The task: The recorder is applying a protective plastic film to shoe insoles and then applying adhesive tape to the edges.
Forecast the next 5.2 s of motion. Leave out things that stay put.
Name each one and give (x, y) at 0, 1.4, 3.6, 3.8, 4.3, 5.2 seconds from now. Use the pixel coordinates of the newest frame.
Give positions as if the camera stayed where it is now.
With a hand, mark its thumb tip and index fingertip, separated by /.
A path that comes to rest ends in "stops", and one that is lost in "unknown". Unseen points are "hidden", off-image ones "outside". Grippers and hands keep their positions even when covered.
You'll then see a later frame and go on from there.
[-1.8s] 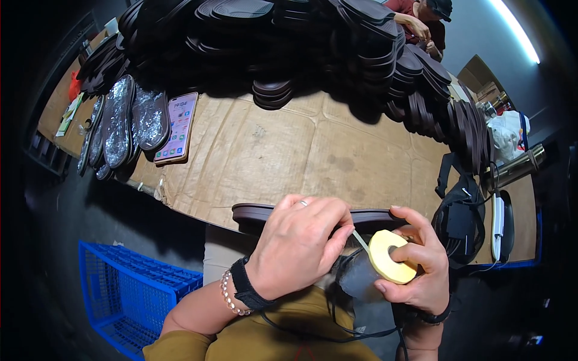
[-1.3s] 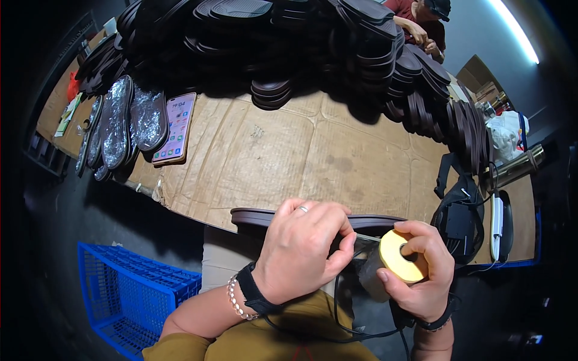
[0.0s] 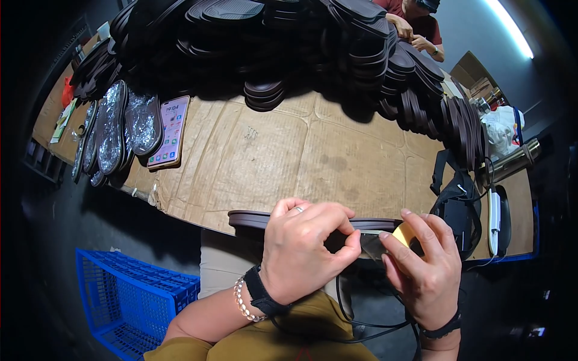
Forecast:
dark brown shoe insole: (255, 222) (276, 221) (273, 227) (274, 231) stops
yellow tape roll with clear film: (403, 238) (402, 260) (406, 229) stops
left hand: (351, 236)/(343, 235) (368, 251)/(380, 224) (354, 226)/(361, 215) (358, 227)/(366, 216) stops
right hand: (389, 260)/(388, 237) (391, 284)/(383, 263) (392, 253)/(394, 231) (392, 252)/(394, 229) stops

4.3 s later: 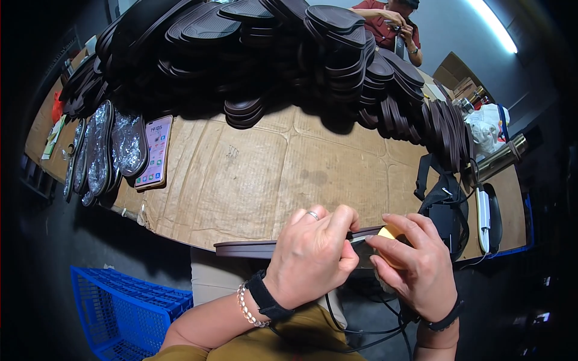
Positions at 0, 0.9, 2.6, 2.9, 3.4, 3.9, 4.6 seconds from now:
dark brown shoe insole: (258, 250) (258, 250) (329, 237) (332, 233) (316, 238) stops
yellow tape roll with clear film: (389, 237) (389, 236) (387, 238) (387, 252) (373, 262) (379, 262) (378, 262)
left hand: (340, 241)/(348, 229) (338, 243)/(348, 226) (321, 259)/(341, 239) (311, 260)/(343, 238) (294, 270)/(321, 250) stops
right hand: (377, 261)/(375, 239) (379, 261)/(375, 239) (378, 260)/(376, 238) (375, 260)/(378, 226) (355, 265)/(374, 236) (364, 258)/(388, 238) (362, 258)/(382, 244)

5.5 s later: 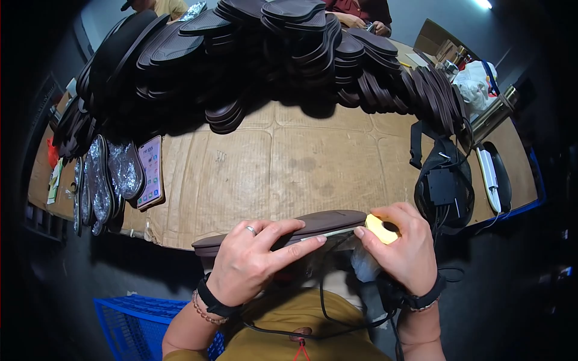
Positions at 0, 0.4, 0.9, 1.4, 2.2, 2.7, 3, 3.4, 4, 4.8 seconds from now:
dark brown shoe insole: (309, 225) (308, 225) (306, 223) (307, 224) (300, 224) (306, 223) (309, 220) (287, 221) (280, 247) (276, 238)
yellow tape roll with clear film: (377, 235) (382, 237) (385, 231) (384, 231) (374, 243) (370, 245) (369, 245) (365, 243) (368, 245) (353, 231)
left hand: (286, 251)/(321, 238) (281, 249)/(320, 237) (283, 248)/(319, 236) (284, 247)/(320, 236) (276, 248)/(304, 235) (286, 249)/(334, 229) (288, 245)/(335, 225) (271, 241)/(289, 230) (262, 274)/(262, 258) (261, 266)/(261, 221)
right hand: (361, 231)/(377, 216) (368, 240)/(376, 209) (369, 228)/(385, 208) (369, 225)/(385, 211) (364, 229)/(372, 209) (361, 227)/(364, 213) (360, 224)/(363, 211) (354, 222)/(358, 212) (356, 235)/(355, 208) (335, 216)/(334, 196)

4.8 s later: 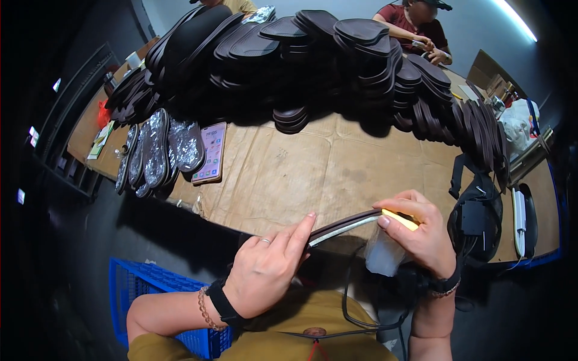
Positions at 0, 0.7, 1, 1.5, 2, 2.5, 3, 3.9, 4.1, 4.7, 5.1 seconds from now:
dark brown shoe insole: (322, 233) (323, 257) (337, 261) (334, 262) (335, 262) (339, 263) (342, 270) (331, 285) (330, 286) (332, 339) (346, 250)
yellow tape roll with clear film: (389, 240) (383, 248) (387, 250) (398, 247) (395, 244) (389, 246) (383, 249) (383, 258) (381, 258) (395, 302) (429, 242)
left hand: (301, 257)/(313, 215) (319, 278)/(356, 211) (348, 284)/(367, 222) (344, 287)/(356, 232) (341, 289)/(355, 233) (351, 279)/(358, 242) (334, 294)/(357, 245) (332, 312)/(343, 252) (331, 314)/(343, 253) (338, 357)/(356, 305) (335, 259)/(396, 222)
right hand: (377, 223)/(379, 207) (368, 244)/(369, 222) (367, 266)/(366, 232) (370, 262)/(389, 229) (370, 256)/(388, 226) (364, 260)/(380, 228) (362, 267)/(374, 232) (359, 277)/(378, 238) (357, 277)/(375, 242) (347, 335)/(384, 274) (383, 258)/(434, 211)

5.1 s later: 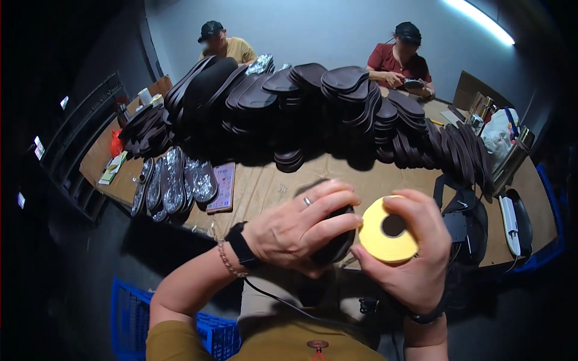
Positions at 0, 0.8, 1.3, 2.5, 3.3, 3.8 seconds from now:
dark brown shoe insole: (332, 247) (307, 212) hidden (297, 209) (292, 204) (297, 202)
yellow tape roll with clear film: (391, 230) (376, 243) (385, 219) (362, 233) (336, 225) (343, 216)
left hand: (326, 260)/(364, 218) (335, 277)/(336, 211) unknown
right hand: (359, 248)/(389, 205) (344, 282)/(391, 202) (346, 255)/(401, 190) (337, 259)/(369, 211) (316, 250)/(338, 203) (326, 243)/(342, 191)

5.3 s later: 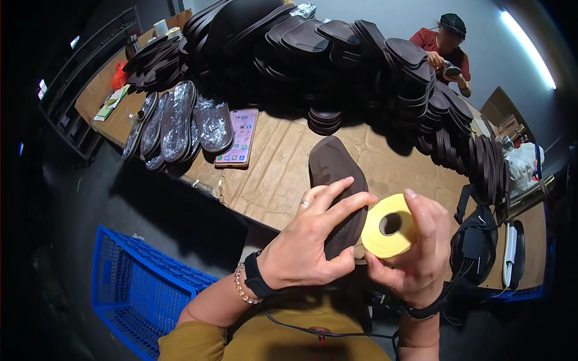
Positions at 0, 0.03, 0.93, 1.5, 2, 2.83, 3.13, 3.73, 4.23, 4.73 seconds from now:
dark brown shoe insole: (340, 193) (340, 193) (340, 200) (330, 195) (331, 195) (327, 194) (324, 192) (326, 194) stops
yellow tape roll with clear film: (392, 227) (391, 228) (400, 222) (379, 236) (385, 220) (375, 223) (364, 222) (372, 219) (372, 211) (366, 213)
left hand: (345, 252)/(369, 198) (344, 252)/(368, 199) (344, 259)/(370, 206) (336, 262)/(353, 227) (335, 266)/(351, 225) (336, 261)/(338, 205) (330, 253)/(323, 197) (331, 259)/(329, 201) (333, 260)/(328, 201) (334, 252)/(322, 196)
right hand: (369, 247)/(410, 194) (369, 250)/(409, 195) (375, 238)/(419, 191) (359, 262)/(387, 207) (362, 237)/(395, 194) (353, 240)/(383, 203) (342, 247)/(363, 204) (349, 242)/(382, 199) (351, 232)/(382, 193) (346, 233)/(373, 194)

